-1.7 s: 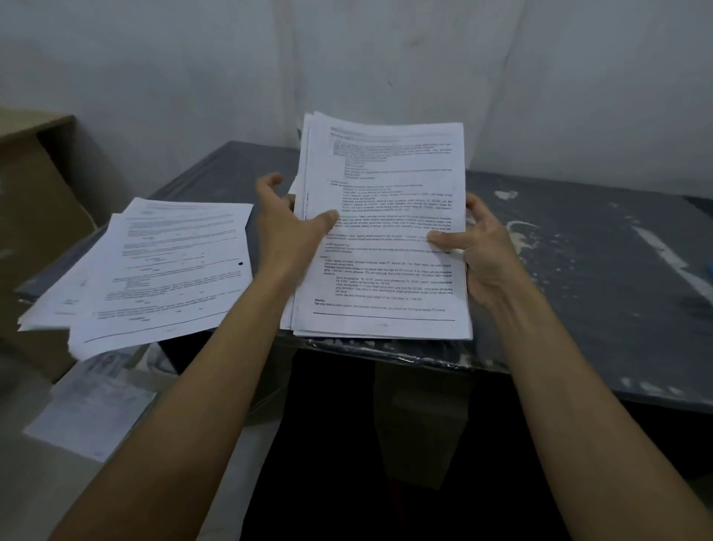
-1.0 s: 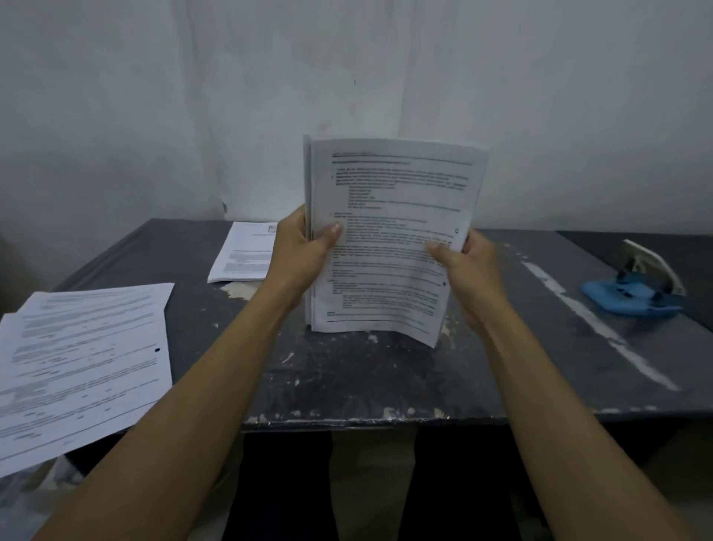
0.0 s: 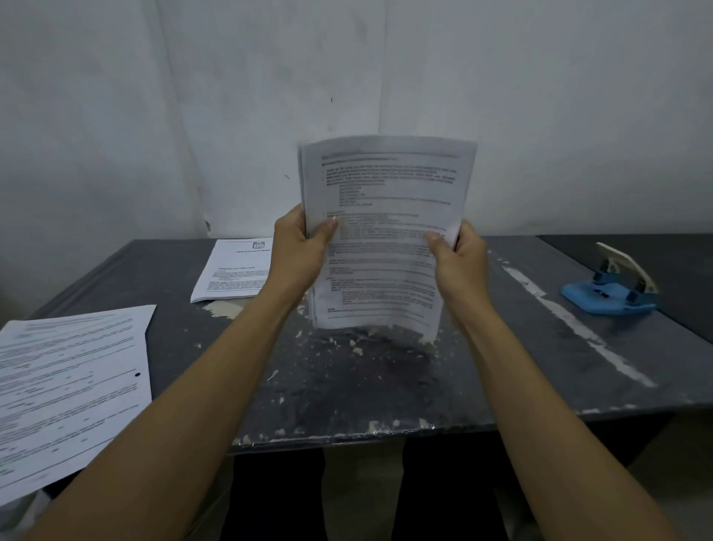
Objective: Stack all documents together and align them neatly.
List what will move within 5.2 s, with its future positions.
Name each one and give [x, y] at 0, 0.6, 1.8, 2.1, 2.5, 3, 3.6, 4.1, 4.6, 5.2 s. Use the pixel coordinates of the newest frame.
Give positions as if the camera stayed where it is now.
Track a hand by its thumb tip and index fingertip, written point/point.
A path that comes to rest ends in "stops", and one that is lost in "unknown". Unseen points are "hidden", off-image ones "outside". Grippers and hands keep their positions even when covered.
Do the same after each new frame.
stack of printed documents: [382, 234] [385, 251] [388, 252] [384, 256] [385, 256] [368, 260] [286, 247] [255, 239] [255, 256] [256, 266]
left hand: [334, 219]/[333, 204] [359, 234]/[351, 218] [366, 209]/[356, 196] [367, 212]/[362, 202] [361, 204]/[354, 195] [342, 245]/[336, 235] [260, 234]/[251, 231] [224, 230]/[216, 225] [226, 247]/[220, 242] [222, 259]/[215, 253]
right hand: [433, 232]/[429, 226] [427, 252]/[438, 234] [449, 208]/[492, 153] [431, 205]/[440, 142] [428, 245]/[444, 223] [408, 250]/[405, 248] [325, 238]/[327, 232] [289, 229]/[289, 228] [285, 246]/[288, 248] [283, 253]/[285, 253]

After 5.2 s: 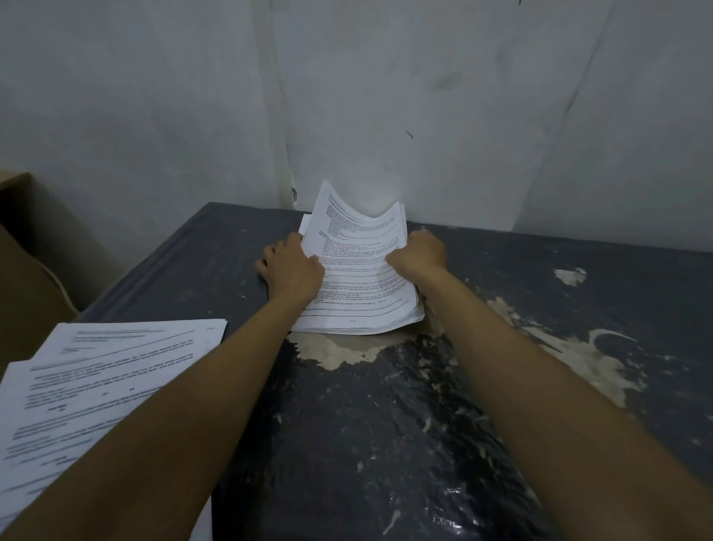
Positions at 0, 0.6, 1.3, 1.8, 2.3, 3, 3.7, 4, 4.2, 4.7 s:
stack of printed documents: [354, 269] [363, 254] [517, 224] [626, 326] [671, 369] [670, 372] outside [638, 355] [682, 393] [658, 380]
left hand: [311, 254]/[301, 242] [319, 245]/[311, 239] [449, 235]/[441, 204] [552, 304]/[540, 271] [618, 337]/[590, 286] [671, 322]/[621, 268] [709, 228]/[661, 192] [611, 298]/[573, 258] [615, 307]/[580, 264] [613, 320]/[577, 278]
right hand: [393, 256]/[397, 255] [397, 270]/[402, 252] [580, 264]/[590, 234] outside outside outside outside outside unknown

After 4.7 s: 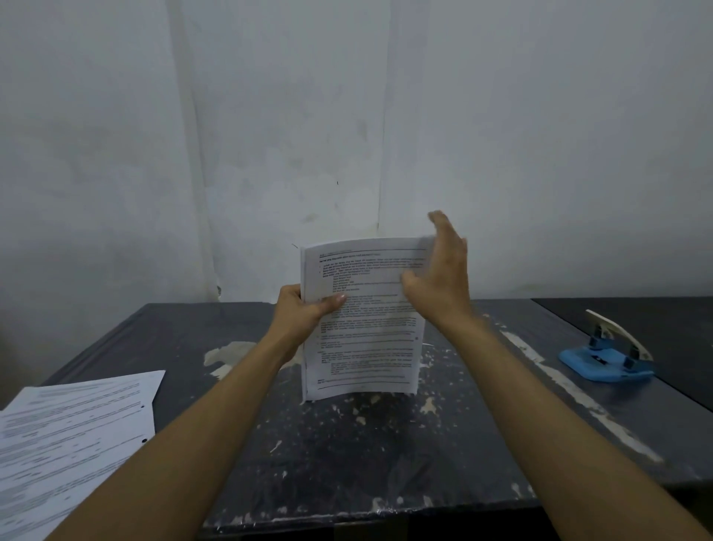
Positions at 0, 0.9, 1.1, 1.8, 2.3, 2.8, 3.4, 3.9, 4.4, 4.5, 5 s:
stack of printed documents: [363, 318] [318, 308] [272, 311] [98, 437] [74, 460] [62, 463] [161, 384] [281, 291] [350, 325] [351, 319] [354, 314]
loose pile of punched sheets: [72, 443] [72, 443] [72, 443] [72, 443] [72, 443] outside [6, 480] [200, 370] hidden hidden hidden
left hand: [344, 298]/[337, 288] [293, 294]/[287, 287] [247, 292]/[236, 287] [54, 412]/[41, 403] [33, 444]/[5, 431] [29, 447]/outside [114, 373]/[103, 367] [236, 294]/[227, 282] [305, 307]/[301, 298] [303, 299]/[300, 291] [316, 297]/[310, 284]
right hand: [409, 271]/[431, 215] [361, 303]/[357, 295] [318, 301]/[314, 293] [153, 402]/[154, 400] [122, 422]/[123, 419] [97, 436]/[111, 410] [195, 371]/[200, 353] [313, 298]/[320, 277] [380, 307]/[385, 300] [383, 301]/[386, 293] [391, 297]/[393, 290]

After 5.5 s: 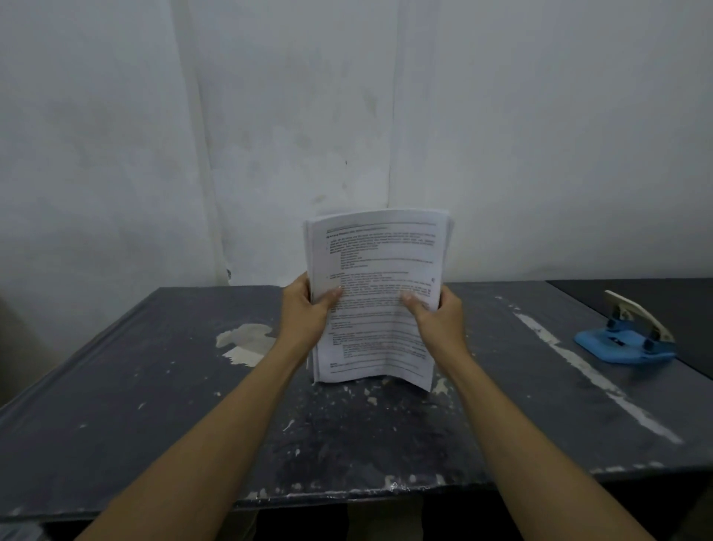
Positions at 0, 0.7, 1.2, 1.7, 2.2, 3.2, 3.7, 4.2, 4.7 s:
stack of printed documents: [375, 297] [382, 301] [380, 302] [378, 303] [380, 302] [389, 290] [382, 265] [367, 259] [378, 293]
left hand: [339, 288]/[334, 274] [360, 282]/[350, 266] [360, 280]/[350, 264] [359, 281]/[352, 266] [359, 287]/[354, 273] [358, 292]/[351, 273] [352, 268]/[343, 250] [337, 262]/[327, 246] [348, 302]/[340, 288]
right hand: [406, 293]/[413, 285] [414, 286]/[435, 273] [427, 277]/[452, 248] [415, 258]/[410, 203] [423, 291]/[436, 267] [425, 296]/[435, 279] [407, 312]/[411, 294] [402, 333]/[403, 326] [398, 323]/[399, 307]

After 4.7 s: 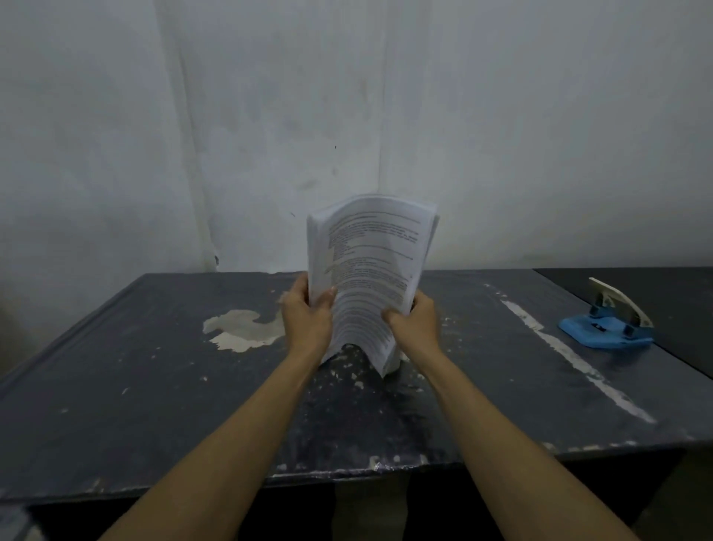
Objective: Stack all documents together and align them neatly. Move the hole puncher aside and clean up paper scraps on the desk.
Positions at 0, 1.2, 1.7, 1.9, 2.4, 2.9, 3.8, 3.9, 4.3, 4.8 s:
stack of printed documents: [365, 279] [355, 276] [353, 284] [351, 285] [351, 284] [331, 278] [310, 306] [310, 306] [307, 306] [292, 302]
left hand: [334, 287]/[326, 273] [320, 274]/[309, 258] [325, 255]/[318, 235] [328, 252]/[323, 237] [321, 282]/[317, 270] [296, 273]/[293, 269] [275, 295]/[275, 292] [275, 295]/[274, 292] [279, 293]/[270, 292] [361, 265]/[355, 268]
right hand: [385, 309]/[386, 293] [374, 304]/[381, 292] [374, 278]/[399, 249] [372, 266]/[395, 243] [398, 289]/[393, 289] [374, 271]/[370, 274] [338, 288]/[341, 294] [337, 289]/[340, 295] [334, 288]/[341, 290] [409, 281]/[413, 290]

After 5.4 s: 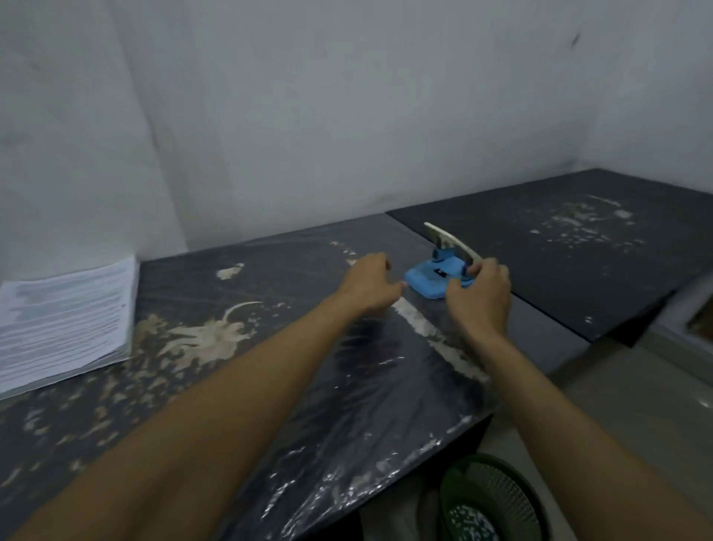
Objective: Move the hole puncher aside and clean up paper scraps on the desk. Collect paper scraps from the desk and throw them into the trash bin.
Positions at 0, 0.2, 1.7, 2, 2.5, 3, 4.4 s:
blue hole puncher: [442, 268] [447, 268] [344, 257] [280, 275] [226, 292] [214, 284] [235, 292]
left hand: [406, 283]/[388, 267] [444, 293]/[413, 263] [317, 266]/[309, 255] [257, 296]/[246, 277] [218, 316]/[199, 305] [251, 306]/[240, 297] [376, 250]/[390, 255]
right hand: [458, 278]/[469, 274] [465, 273]/[491, 256] [366, 232]/[361, 235] [295, 247]/[289, 250] [234, 262]/[230, 264] [293, 264]/[299, 252] [454, 289]/[444, 286]

